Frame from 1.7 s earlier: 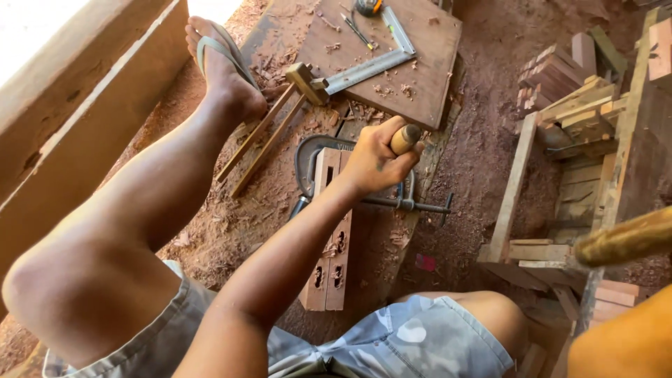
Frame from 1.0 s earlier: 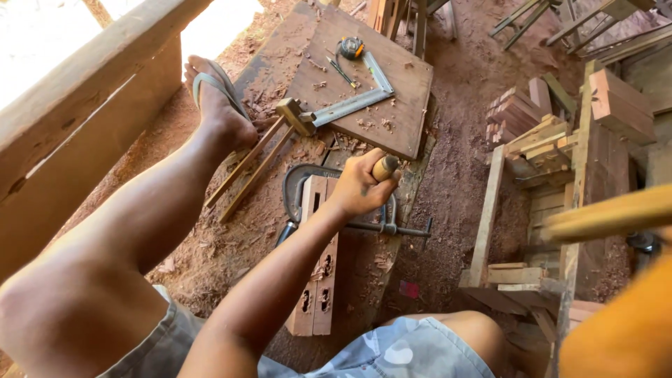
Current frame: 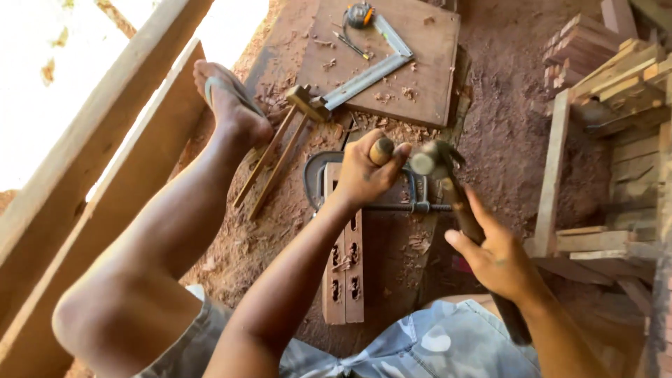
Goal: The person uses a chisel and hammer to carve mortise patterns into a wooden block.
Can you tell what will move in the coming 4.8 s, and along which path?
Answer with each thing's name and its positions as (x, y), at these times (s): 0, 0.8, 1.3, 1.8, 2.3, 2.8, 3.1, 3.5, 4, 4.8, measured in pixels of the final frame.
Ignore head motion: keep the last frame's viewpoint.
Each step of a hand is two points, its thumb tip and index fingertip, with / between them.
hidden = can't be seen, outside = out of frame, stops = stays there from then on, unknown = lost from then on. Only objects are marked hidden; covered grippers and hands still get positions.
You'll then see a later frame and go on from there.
claw hammer: (464, 215) (510, 242) (493, 244) (417, 277) (401, 278) (401, 278) (401, 278) (401, 278) (394, 288) (393, 284)
narrow chisel with wooden handle: (377, 158) (371, 119) (361, 107) (365, 123) (378, 117) (359, 105) (393, 168) (370, 256) (367, 104) (368, 122)
left hand: (405, 144)/(392, 151) (398, 98)/(382, 120) (385, 69)/(376, 84) (387, 92)/(378, 106) (408, 72)/(396, 73) (386, 43)/(377, 55) (421, 149)/(405, 167) (394, 274)/(394, 276) (385, 112)/(376, 63) (391, 119)/(380, 114)
right hand: (449, 233)/(463, 183) (490, 240)/(503, 212) (475, 229)/(497, 209) (403, 273)/(413, 245) (324, 275)/(327, 231) (319, 273)/(318, 237) (319, 279)/(315, 242) (320, 281)/(325, 249) (379, 276)/(387, 246) (373, 287)/(381, 254)

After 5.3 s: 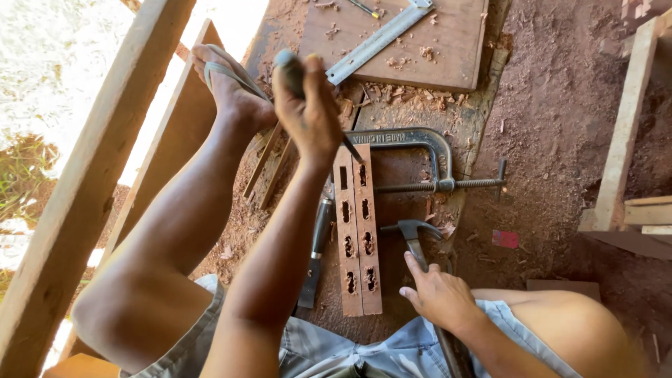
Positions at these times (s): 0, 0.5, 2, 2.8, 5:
claw hammer: (428, 281) (428, 283) (426, 289) (425, 287) (667, 276)
narrow chisel with wooden handle: (317, 107) (328, 113) (367, 81) (357, 92) (379, 120)
left hand: (313, 64)/(313, 66) (335, 99)/(342, 100) (391, 55)/(392, 63) (380, 75)/(376, 83) (405, 115)/(394, 118)
right hand: (405, 286)/(411, 250) (405, 287)/(411, 251) (418, 295)/(410, 262) (414, 295)/(411, 257) (650, 126)/outside

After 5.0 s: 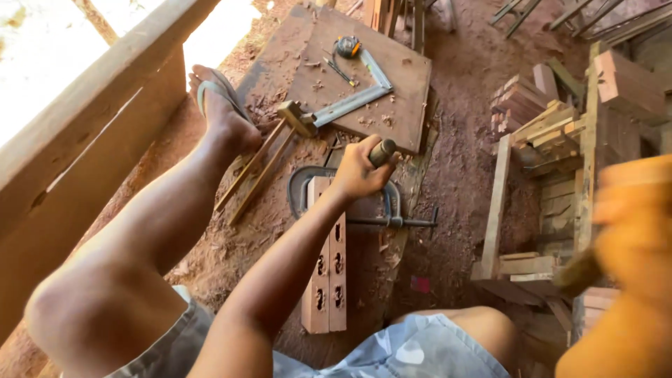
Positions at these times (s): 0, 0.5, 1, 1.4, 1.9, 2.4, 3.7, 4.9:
claw hammer: (583, 271) (422, 208) (501, 132) (412, 268) (394, 314) (391, 300) (398, 311) (377, 303)
narrow chisel with wooden handle: (374, 161) (366, 181) (368, 167) (366, 160) (371, 167) (364, 180) (316, 141) (282, 208)
wide chisel with black handle: (298, 280) (298, 280) (298, 280) (298, 280) (298, 280) (298, 280) (298, 280) (277, 218)
left hand: (395, 160)/(386, 161) (393, 167)/(380, 164) (387, 162)/(381, 162) (390, 155)/(379, 157) (400, 164)/(388, 161) (386, 157)/(376, 175) (261, 74)/(276, 90) (288, 220)/(286, 210)
right hand: (573, 183)/(590, 143) (420, 223)/(424, 180) (479, 183)/(520, 151) (398, 272)/(410, 233) (351, 283)/(367, 254) (316, 259)/(341, 223) (368, 297)/(373, 266) (363, 297)/(371, 259)

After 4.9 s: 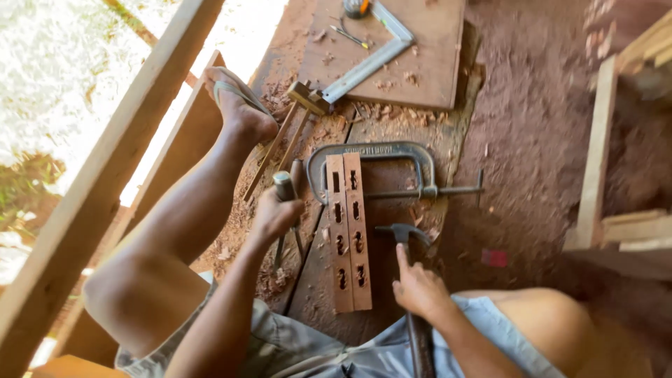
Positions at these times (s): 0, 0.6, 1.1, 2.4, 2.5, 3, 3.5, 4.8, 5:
claw hammer: (412, 289) (412, 288) (412, 291) (416, 294) (416, 292) (458, 239) (424, 170) (465, 161) (488, 161)
wide chisel with black handle: (282, 210) (355, 153) (381, 148) (363, 127) (361, 124) (360, 146) (356, 154) (359, 136) (365, 142)
left hand: (302, 210)/(300, 201) (392, 151)/(379, 145) (412, 153)/(407, 146) (402, 127)/(397, 123) (399, 123)/(391, 122) (394, 147)/(390, 141) (389, 155)/(392, 147) (393, 128)/(383, 131) (400, 137)/(387, 139)
right hand: (398, 282)/(405, 243) (398, 282)/(406, 245) (397, 283)/(401, 250) (401, 277)/(409, 241) (403, 276)/(409, 241) (443, 233)/(455, 188) (429, 193)/(437, 142) (448, 172)/(472, 119) (474, 179)/(499, 127)

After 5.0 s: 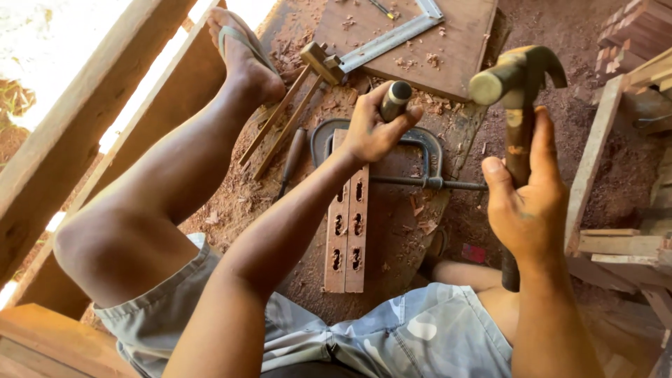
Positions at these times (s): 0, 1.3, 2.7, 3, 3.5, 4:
claw hammer: (517, 147) (452, 108) (513, 139) (511, 129) (520, 136) (533, 122)
wide chisel with black handle: (388, 109) (381, 120) (394, 110) (396, 121) (383, 129) (374, 117)
left hand: (422, 111)/(406, 111) (411, 116)/(404, 118) (425, 115)/(411, 116) (422, 122)/(413, 124) (405, 128)/(395, 127) (401, 119)/(385, 126)
right hand: (495, 165)/(537, 111) (469, 149)/(489, 101) (493, 164)/(532, 105) (492, 157)/(536, 98) (484, 166)/(525, 124) (485, 145)/(548, 85)

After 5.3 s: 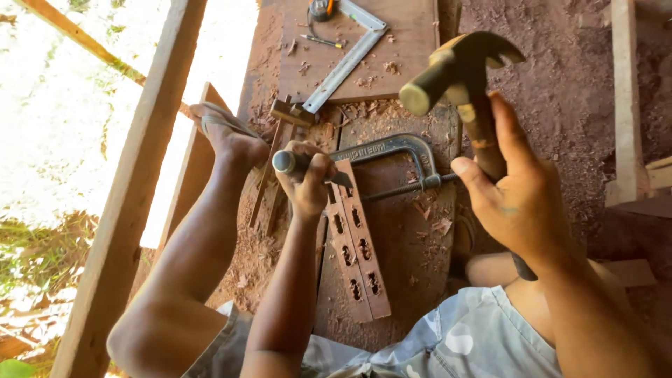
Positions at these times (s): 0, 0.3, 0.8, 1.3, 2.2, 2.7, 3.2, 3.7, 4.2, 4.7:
claw hammer: (486, 142) (484, 140) (475, 141) (490, 140) (474, 142) (471, 143) (452, 139) (426, 132) (363, 158) (351, 154)
wide chisel with black handle: (307, 170) (307, 178) (305, 171) (295, 175) (301, 170) (302, 156) (311, 156) (314, 146) (311, 165) (315, 164)
left hand: (322, 157)/(318, 158) (316, 168)/(313, 170) (325, 156)/(321, 164) (312, 161)/(310, 168) (323, 160)/(320, 167) (328, 147)/(324, 157) (337, 149)/(330, 159) (340, 139)/(331, 149) (332, 154)/(338, 144) (339, 150)/(338, 141)
right hand: (465, 164)/(494, 96) (466, 167)/(491, 100) (459, 171)/(484, 105) (466, 162)/(496, 94) (456, 165)/(478, 98) (454, 166)/(473, 100) (438, 166)/(457, 97) (411, 160)/(429, 88) (381, 173)/(359, 128) (372, 175)/(346, 130)

